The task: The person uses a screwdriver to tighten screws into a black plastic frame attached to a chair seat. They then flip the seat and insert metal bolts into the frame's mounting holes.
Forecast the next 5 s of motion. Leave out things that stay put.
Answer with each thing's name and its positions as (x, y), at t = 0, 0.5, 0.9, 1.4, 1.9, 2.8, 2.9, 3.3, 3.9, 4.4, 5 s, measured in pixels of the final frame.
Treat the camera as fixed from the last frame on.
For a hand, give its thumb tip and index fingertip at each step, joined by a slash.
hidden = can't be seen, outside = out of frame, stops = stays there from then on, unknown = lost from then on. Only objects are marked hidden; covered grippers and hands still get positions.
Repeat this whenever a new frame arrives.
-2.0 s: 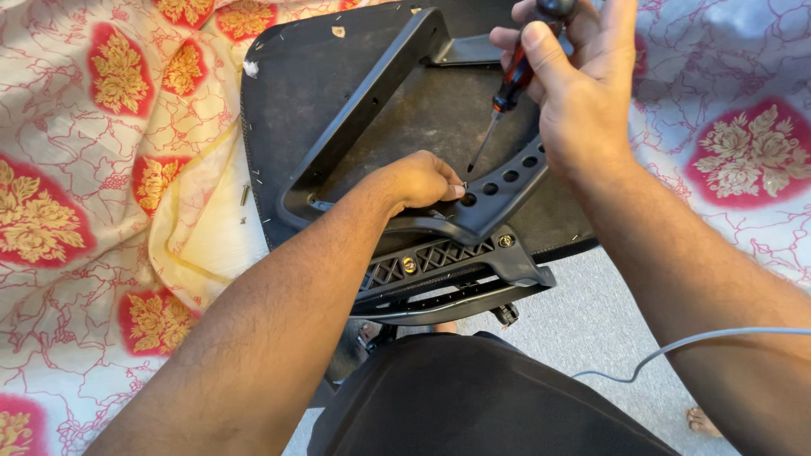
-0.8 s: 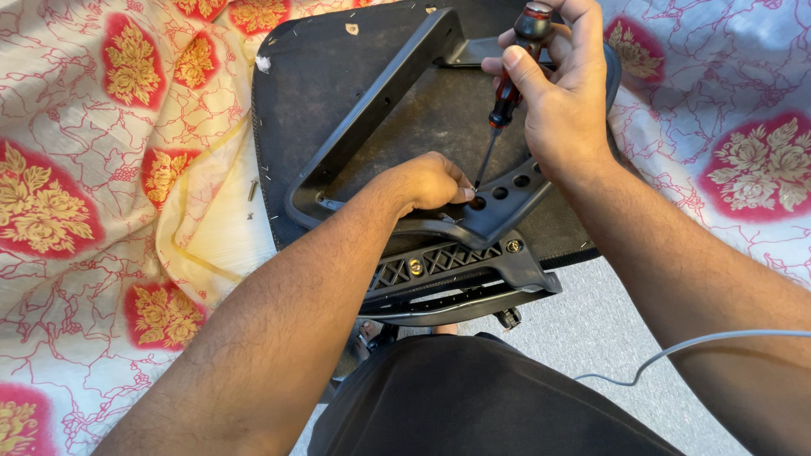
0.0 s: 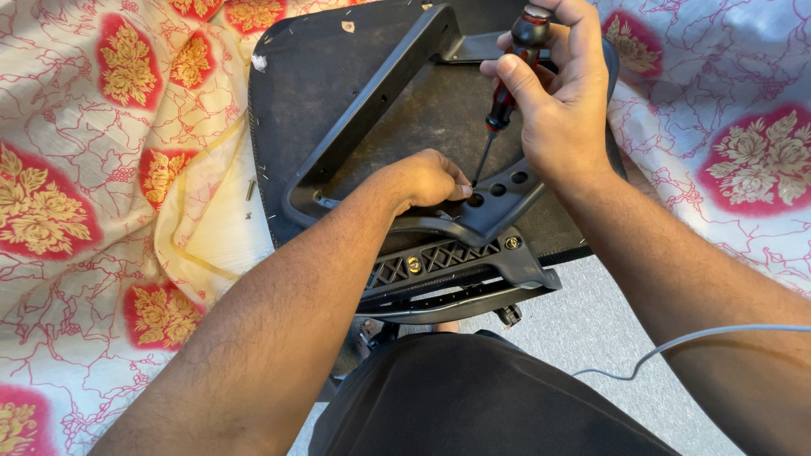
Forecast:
red and black screwdriver: (502, 104) (504, 106) (499, 107) (481, 113) (479, 119) (499, 112) (504, 114) (509, 114) (509, 118) (507, 118) (502, 124)
right hand: (508, 65)/(536, 18) (499, 70)/(534, 10) (485, 101)/(515, 33) (480, 111)/(485, 45) (463, 115)/(463, 50) (504, 96)/(494, 29) (505, 85)/(521, 40) (507, 81)/(517, 27) (503, 89)/(513, 16) (500, 87)/(513, 14) (501, 98)/(513, 40)

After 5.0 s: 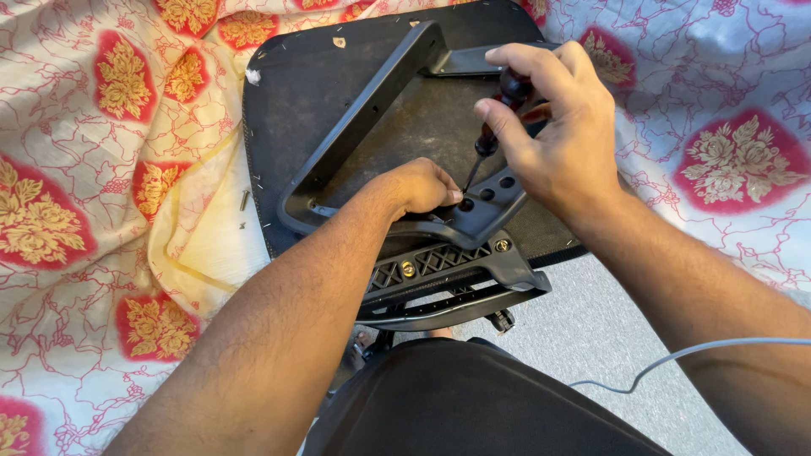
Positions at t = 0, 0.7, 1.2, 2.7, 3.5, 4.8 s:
right hand: (491, 107)/(502, 52) (469, 111)/(474, 55) (471, 115)/(500, 52) (475, 108)/(478, 50) (497, 111)/(496, 54) (490, 98)/(516, 58)

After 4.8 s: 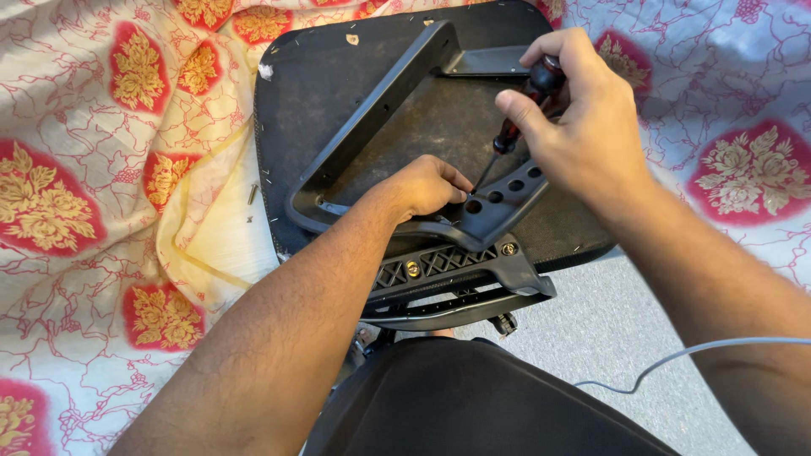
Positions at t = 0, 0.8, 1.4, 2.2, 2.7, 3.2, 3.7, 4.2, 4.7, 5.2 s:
red and black screwdriver: (511, 129) (502, 132) (497, 131) (501, 131) (495, 131) (496, 124) (493, 125) (494, 132) (648, 99) (578, 246)
black plastic armrest frame: (445, 141) (444, 140) (444, 142) (444, 139) (444, 140) (443, 138) (443, 137) (446, 137) (441, 135) (466, 132)
left hand: (463, 198)/(470, 192) (463, 198)/(470, 192) (463, 198)/(470, 193) (464, 198)/(470, 191) (466, 196)/(465, 198) (464, 191)/(465, 195) (466, 192)/(466, 195) (462, 193)/(469, 197) (461, 188)/(466, 188) (474, 183)/(480, 175)
right hand: (503, 97)/(530, 57) (496, 103)/(506, 58) (490, 104)/(499, 56) (493, 103)/(504, 55) (480, 111)/(494, 70) (503, 114)/(499, 57) (498, 114)/(496, 62) (487, 125)/(495, 75) (687, 36)/(717, 12) (535, 188)/(561, 169)

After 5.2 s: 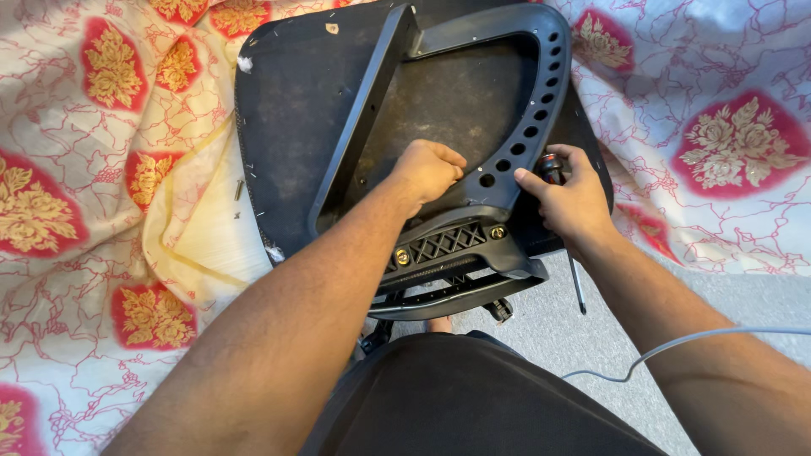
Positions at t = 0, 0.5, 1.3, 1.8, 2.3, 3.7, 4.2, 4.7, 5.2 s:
red and black screwdriver: (565, 231) (559, 203) (549, 229) (539, 234) stops
small metal screw: hidden hidden hidden hidden hidden (235, 217) (235, 214) (344, 183) (358, 214)
left hand: (460, 173)/(466, 164) (379, 188)/(388, 180) (411, 189)/(419, 185) (425, 192)/(404, 196) (404, 203)/(408, 190) (241, 224)/(227, 219) (232, 219)/(224, 220) (331, 194)/(332, 185) (354, 223)/(356, 220)
right hand: (520, 175)/(546, 155) (515, 153)/(534, 128) (512, 160)/(526, 162) (516, 161)/(522, 171) (511, 161)/(520, 168) (518, 165)/(521, 177) stops

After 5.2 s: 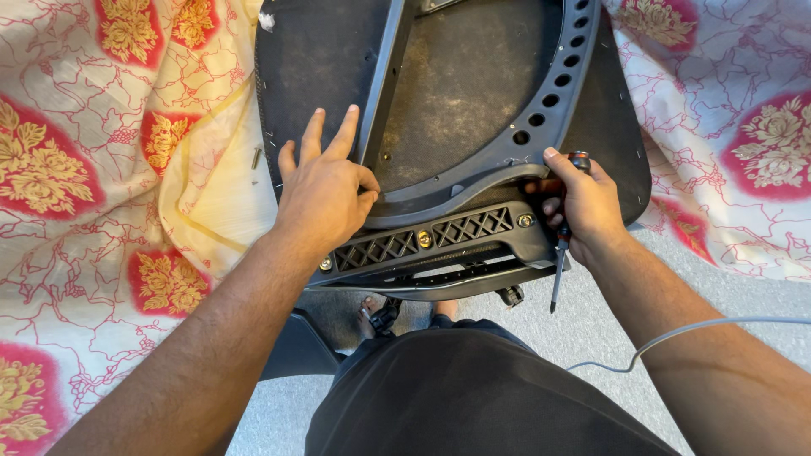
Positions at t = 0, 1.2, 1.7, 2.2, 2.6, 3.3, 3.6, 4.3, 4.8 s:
red and black screwdriver: (565, 231) (567, 232) (567, 231) (566, 232) (567, 232) (570, 230) (609, 204) (366, 151) (365, 155)
black plastic armrest frame: (478, 91) (481, 90) (481, 91) (481, 92) (482, 92) (483, 89) (474, 87) (461, 87) (454, 90)
left hand: (374, 203)/(376, 200) (373, 197)/(378, 194) (375, 200)/(380, 202) (370, 195)/(374, 196) (370, 197)/(375, 195) (375, 190)/(380, 178) (365, 203)/(341, 154) (408, 235)/(336, 150) (408, 233)/(340, 151)
right hand: (550, 152)/(553, 166) (553, 151)/(555, 165) (552, 152)/(555, 167) (552, 153)/(555, 166) (554, 152)/(555, 166) (557, 151)/(558, 165) (644, 132)/(632, 121) (371, 155)/(382, 94) (371, 155)/(385, 109)

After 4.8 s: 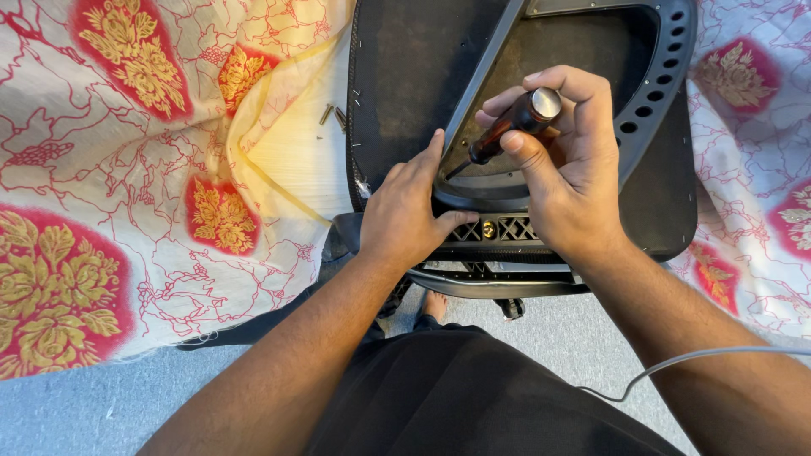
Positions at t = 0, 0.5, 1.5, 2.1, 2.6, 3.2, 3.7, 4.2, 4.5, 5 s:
red and black screwdriver: (499, 134) (499, 136) (455, 130) (461, 115) (458, 112) (466, 106) (467, 116) (453, 119) (475, 108) (518, 90)
black plastic armrest frame: (568, 99) (567, 98) (566, 95) (567, 94) (566, 94) (567, 93) (566, 93) (571, 94) (574, 97) (574, 83)
small metal screw: (446, 179) (446, 179) (446, 178) (444, 178) (443, 178) (445, 179) (446, 179) (447, 178) (449, 180) (459, 168)
left hand: (477, 224)/(435, 130) (479, 224)/(436, 129) (479, 224)/(435, 129) (479, 224)/(434, 131) (479, 223)/(435, 129) (481, 226)/(435, 131) (479, 225)/(436, 131) (479, 223)/(436, 134) (484, 227)/(426, 133) (491, 202)/(449, 139)
right hand: (505, 135)/(536, 95) (502, 134)/(533, 96) (450, 143)/(438, 81) (447, 117)/(445, 65) (455, 107)/(437, 59) (464, 102)/(438, 3) (455, 124)/(435, 51) (440, 130)/(419, 61) (459, 110)/(456, 39) (527, 59)/(539, 19)

